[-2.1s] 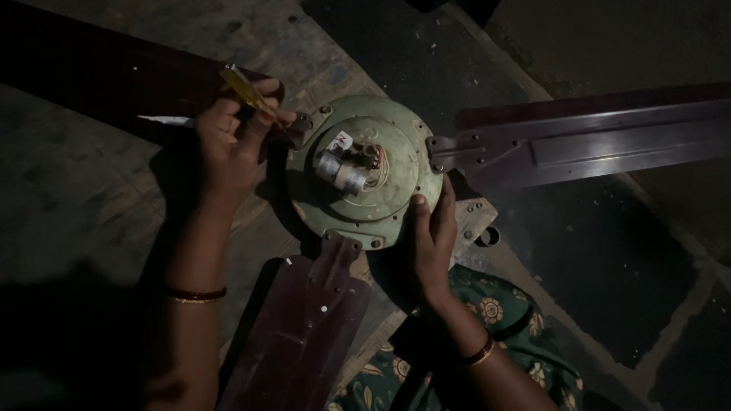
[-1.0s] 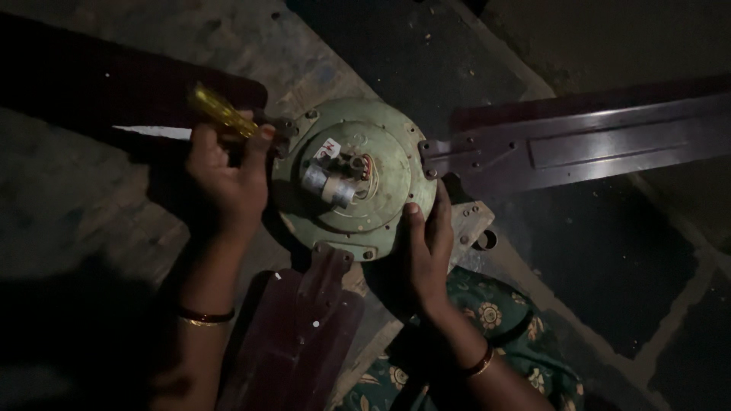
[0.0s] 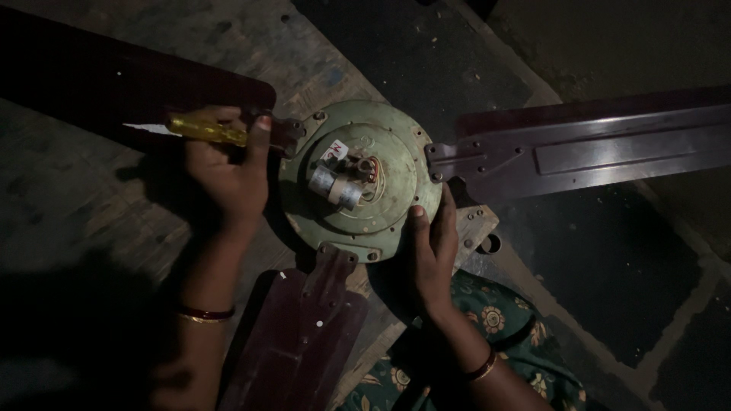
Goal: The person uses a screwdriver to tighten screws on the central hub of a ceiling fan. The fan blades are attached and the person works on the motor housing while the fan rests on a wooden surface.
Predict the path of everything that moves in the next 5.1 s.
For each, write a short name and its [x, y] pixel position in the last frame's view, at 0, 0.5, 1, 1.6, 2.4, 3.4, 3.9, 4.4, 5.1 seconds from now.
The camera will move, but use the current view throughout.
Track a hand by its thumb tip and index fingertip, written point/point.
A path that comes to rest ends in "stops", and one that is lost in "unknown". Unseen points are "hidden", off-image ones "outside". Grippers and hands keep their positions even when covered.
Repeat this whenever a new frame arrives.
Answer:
yellow-handled screwdriver: [223, 134] [230, 133] [233, 134] [243, 132] [230, 133] [246, 132] [245, 130] [247, 129] [267, 121]
left hand: [264, 123]/[239, 113] [274, 124]/[247, 115] [276, 125]/[249, 116] [247, 141]/[224, 98] [225, 130]/[182, 92] [247, 120]/[222, 91] [236, 125]/[211, 87] [243, 131]/[214, 95] [283, 138]/[248, 108]

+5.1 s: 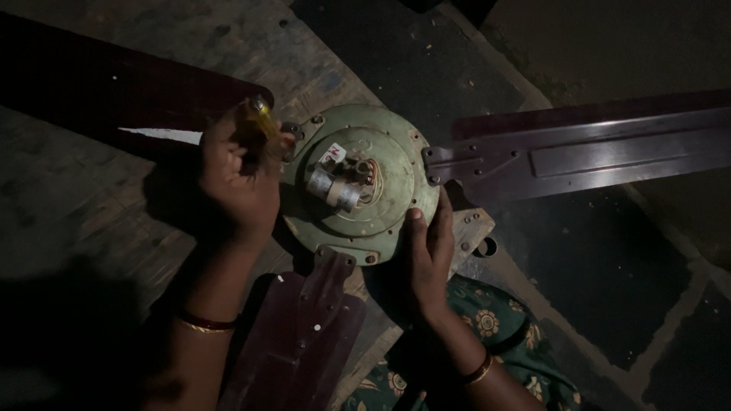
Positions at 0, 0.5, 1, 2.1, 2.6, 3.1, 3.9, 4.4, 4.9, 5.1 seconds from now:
yellow-handled screwdriver: [266, 123] [256, 131] [252, 128] [236, 124] [242, 125] [237, 122] [237, 122] [241, 124] [249, 130] [250, 130]
left hand: [281, 140]/[247, 110] [285, 133]/[259, 114] [276, 130]/[264, 117] [268, 127]/[260, 115] [272, 132]/[266, 122] [262, 127]/[258, 120] [265, 125]/[247, 108] [269, 128]/[252, 114] [278, 127]/[264, 124] [278, 128]/[265, 122]

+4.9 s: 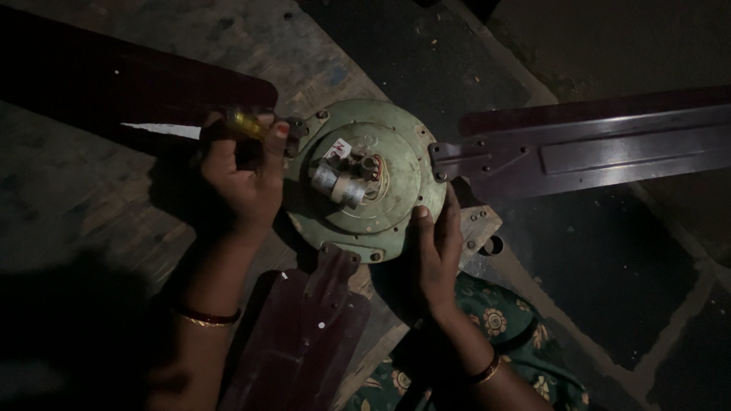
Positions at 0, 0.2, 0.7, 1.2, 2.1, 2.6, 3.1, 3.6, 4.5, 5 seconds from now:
yellow-handled screwdriver: [255, 128] [255, 128] [251, 127] [250, 120] [241, 107] [265, 123] [278, 132] [274, 120] [257, 112] [171, 103]
left hand: [284, 125]/[270, 122] [283, 126]/[270, 121] [282, 125]/[269, 114] [277, 119]/[269, 110] [263, 114]/[265, 103] [281, 129]/[277, 114] [295, 132]/[280, 131] [291, 128]/[287, 120] [273, 122]/[278, 120] [170, 98]/[190, 98]

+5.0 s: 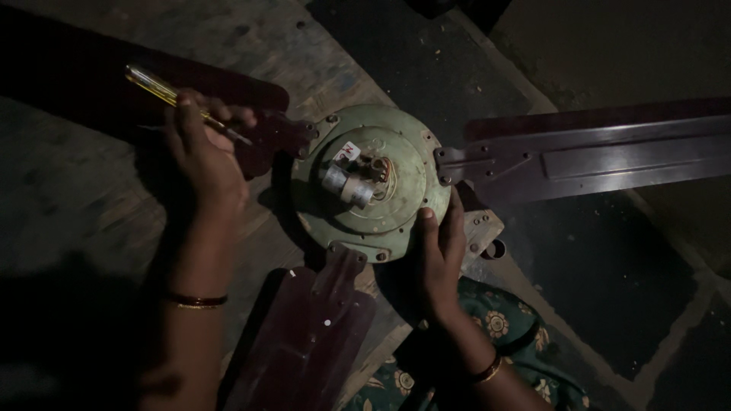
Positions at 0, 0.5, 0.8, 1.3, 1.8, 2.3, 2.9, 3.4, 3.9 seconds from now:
yellow-handled screwdriver: [186, 105] [239, 86] [252, 62] [283, 71] [297, 73] [302, 73] [298, 58] [254, 45] [254, 82]
maroon fan blade with white streak: [140, 96] [140, 96] [139, 90] [145, 82] [162, 69] stops
left hand: [186, 100]/[205, 100] [273, 102]/[247, 83] [282, 81]/[258, 71] [296, 90]/[283, 80] [301, 95]/[295, 78] [299, 94]/[292, 88] [314, 75]/[294, 64] [279, 69]/[275, 68] [288, 93]/[272, 74]

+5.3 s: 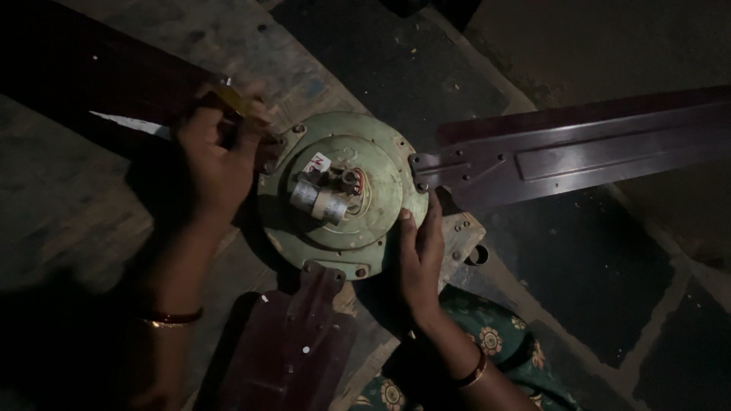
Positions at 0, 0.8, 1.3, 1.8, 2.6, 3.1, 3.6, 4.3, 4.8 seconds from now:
yellow-handled screwdriver: [242, 107] [239, 107] [240, 107] [215, 95] [225, 105] [231, 109] [231, 119] [207, 110] [222, 116]
left hand: [260, 122]/[233, 110] [256, 126]/[237, 104] [261, 116]/[253, 104] [243, 106]/[234, 91] [242, 118]/[246, 104] [252, 124]/[254, 114] [246, 132]/[249, 119] [216, 118]/[218, 103] [233, 131]/[233, 110]

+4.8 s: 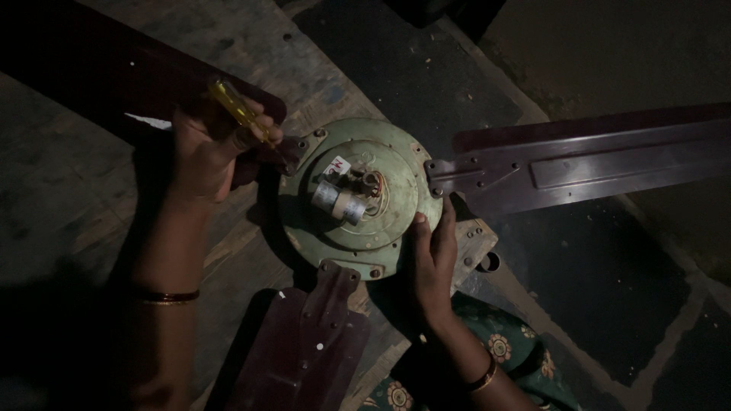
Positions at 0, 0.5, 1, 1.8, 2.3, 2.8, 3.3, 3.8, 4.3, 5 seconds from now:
yellow-handled screwdriver: [246, 118] [252, 121] [252, 122] [253, 118] [251, 115] [251, 236] [287, 251] [273, 247] [276, 248] [294, 262]
left hand: [256, 132]/[256, 112] [264, 136]/[260, 117] [264, 134]/[263, 116] [267, 131]/[264, 129] [265, 127]/[266, 119] [273, 243]/[264, 226] [293, 262]/[293, 229] [287, 258]/[282, 222] [292, 258]/[289, 228] [302, 270]/[316, 254]

